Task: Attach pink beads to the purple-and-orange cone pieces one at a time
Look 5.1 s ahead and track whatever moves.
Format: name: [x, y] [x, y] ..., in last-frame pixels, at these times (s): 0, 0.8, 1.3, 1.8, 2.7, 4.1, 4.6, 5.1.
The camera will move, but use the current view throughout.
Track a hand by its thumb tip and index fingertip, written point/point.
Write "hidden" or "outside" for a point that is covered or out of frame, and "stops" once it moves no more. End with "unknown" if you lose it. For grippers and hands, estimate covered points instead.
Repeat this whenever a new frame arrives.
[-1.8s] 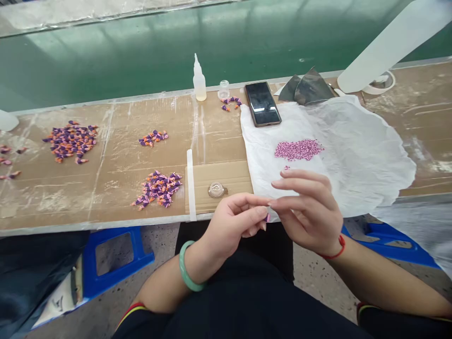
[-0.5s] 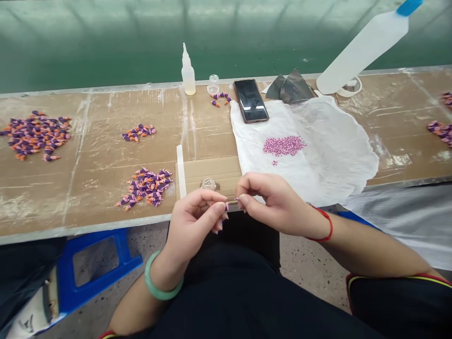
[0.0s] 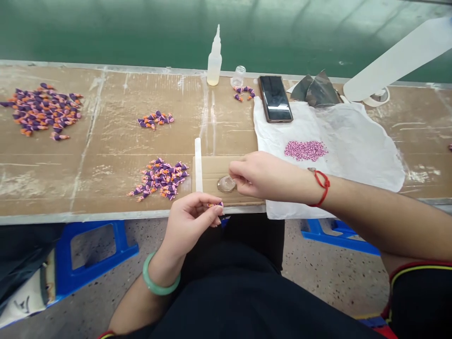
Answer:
purple-and-orange cone piece: [220, 204] [228, 206] [235, 211] [237, 214] [246, 208] hidden hidden hidden
purple-and-orange cone piece: hidden hidden hidden hidden hidden [175, 108] [246, 202] [251, 211]
small pink bead: [258, 202] [237, 202] [242, 208] [243, 211] hidden hidden hidden hidden
left hand: [226, 209]/[221, 206] [236, 214]/[228, 205] [242, 218]/[233, 210] [242, 219]/[237, 211] [252, 213]/[248, 207] [176, 112]/[171, 109] [250, 198]/[242, 202] [254, 206]/[247, 213]
right hand: [235, 180]/[244, 185] [236, 205]/[249, 210] [242, 208]/[253, 219] [249, 211]/[258, 227] [257, 206]/[261, 221] [337, 159]/[329, 163] [302, 169]/[301, 171] [304, 172]/[304, 174]

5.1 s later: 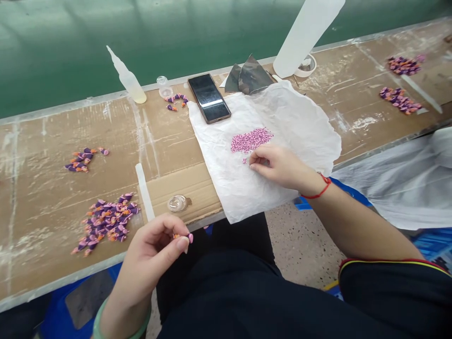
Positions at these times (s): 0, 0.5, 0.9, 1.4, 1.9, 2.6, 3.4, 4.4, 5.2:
purple-and-orange cone piece: [187, 238] [235, 220] [234, 229] hidden hidden [179, 231] [161, 232] [147, 255] [145, 260]
small pink bead: hidden [241, 181] [234, 192] [224, 208] [227, 219] [190, 209] hidden [158, 247] [159, 252]
left hand: [188, 233]/[185, 241] [239, 215]/[238, 196] [236, 223]/[236, 211] [227, 213]/[225, 220] [225, 220]/[223, 229] [182, 235]/[181, 234] [168, 236]/[164, 234] [153, 267]/[147, 256] [158, 265]/[140, 264]
right hand: [254, 166]/[254, 169] [241, 181]/[247, 188] [236, 202]/[232, 212] [227, 212]/[228, 217] [232, 215]/[237, 226] [194, 207]/[203, 213] [179, 202]/[184, 208] [160, 249]/[163, 260] [163, 248]/[165, 267]

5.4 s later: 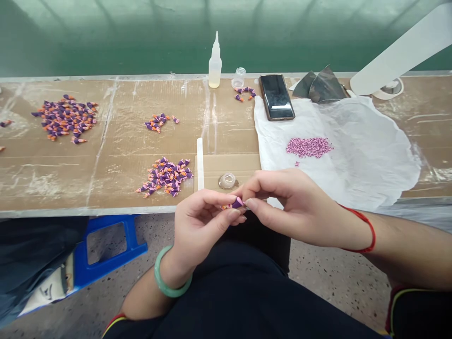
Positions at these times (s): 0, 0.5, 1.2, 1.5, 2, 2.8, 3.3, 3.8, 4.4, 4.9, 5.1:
purple-and-orange cone piece: [174, 120] [174, 120] [174, 120] [174, 121] [195, 130] [230, 207] [263, 211] hidden hidden [287, 220] [285, 219]
small pink bead: hidden hidden hidden hidden hidden hidden [300, 163] [294, 199] [293, 209] [290, 211] [289, 212]
left hand: [241, 210]/[236, 201] [245, 208]/[244, 203] [171, 153]/[168, 151] [174, 121]/[177, 123] [199, 133]/[194, 135] [234, 202]/[224, 211] [264, 204]/[258, 218] [292, 200]/[291, 212] [290, 211]/[285, 219] [300, 214]/[281, 221] [292, 213]/[279, 220]
right hand: [247, 201]/[246, 214] [257, 202]/[259, 218] [289, 162]/[281, 170] [300, 162]/[291, 170] [328, 154]/[322, 157] [306, 169]/[305, 171] [303, 168]/[305, 174] [302, 194]/[303, 206] [298, 206]/[304, 220] [304, 222]/[292, 221] [307, 209]/[301, 218]

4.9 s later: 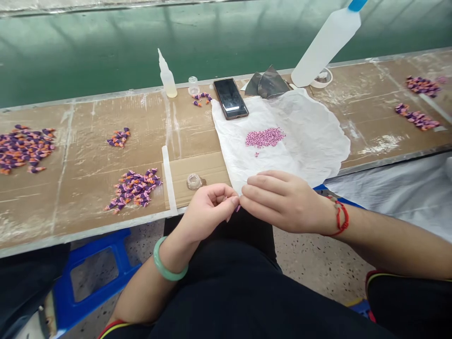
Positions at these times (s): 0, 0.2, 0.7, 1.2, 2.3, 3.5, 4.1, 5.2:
purple-and-orange cone piece: [237, 207] [234, 207] [223, 204] [180, 203] [157, 201] [169, 211] [171, 208] hidden
small pink bead: [240, 199] [239, 200] [236, 202] [210, 186] [181, 194] hidden hidden hidden
left hand: [246, 200]/[235, 209] [239, 200]/[231, 209] [230, 203]/[230, 215] [191, 206]/[189, 206] [163, 201]/[167, 206] [179, 215]/[177, 216] [186, 212]/[179, 212] [117, 146]/[122, 148]
right hand: [247, 205]/[244, 208] [247, 194]/[246, 202] [240, 202]/[245, 210] [214, 187]/[219, 191] [181, 194]/[189, 198] [192, 207]/[194, 221] [198, 197]/[197, 209] [257, 159]/[255, 165]

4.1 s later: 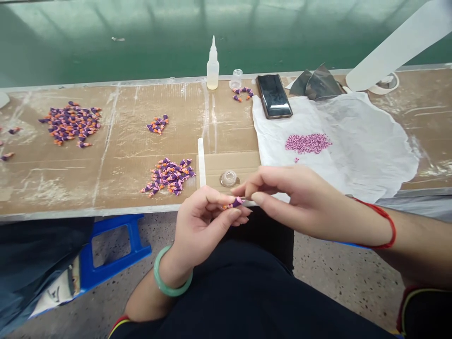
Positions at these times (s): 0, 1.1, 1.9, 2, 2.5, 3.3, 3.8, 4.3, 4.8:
purple-and-orange cone piece: hidden [154, 128] [182, 155] [187, 160] [226, 193] hidden hidden [275, 194] [239, 196]
small pink bead: hidden hidden hidden hidden hidden [301, 164] [293, 192] [291, 194] [265, 181]
left hand: [243, 209]/[236, 207] [156, 131]/[160, 133] unknown
right hand: [254, 195]/[251, 207] [306, 163]/[297, 169] [317, 159]/[313, 162] [313, 159]/[310, 162] [307, 159]/[306, 162] [304, 166]/[308, 172] [302, 189]/[302, 200] [298, 195]/[304, 203] [270, 182]/[280, 188]

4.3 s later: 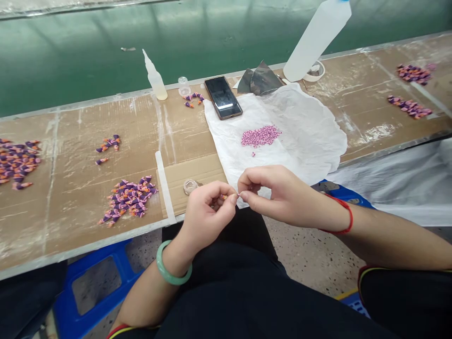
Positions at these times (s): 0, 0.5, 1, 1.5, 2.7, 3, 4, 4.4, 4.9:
purple-and-orange cone piece: [225, 199] [192, 209] [179, 213] [163, 213] [165, 222] [168, 218] hidden hidden hidden
purple-and-orange cone piece: [101, 161] [101, 161] [101, 161] [101, 161] [101, 161] [101, 161] [102, 164] [95, 160] [127, 184]
small pink bead: [239, 195] [213, 188] [195, 193] [176, 199] hidden hidden hidden hidden hidden
left hand: [236, 197]/[233, 205] [199, 206]/[197, 209] [186, 213]/[182, 215] [166, 217]/[166, 213] [171, 226]/[163, 223] [175, 223]/[167, 220] [94, 163]/[99, 164] [102, 163]/[101, 164] unknown
right hand: [244, 195]/[250, 202] [218, 188]/[225, 192] [195, 181]/[200, 184] [176, 200]/[188, 201] [180, 216]/[184, 229] [183, 212]/[189, 226] [241, 175]/[233, 175] [272, 148]/[262, 152] [262, 154]/[259, 156]

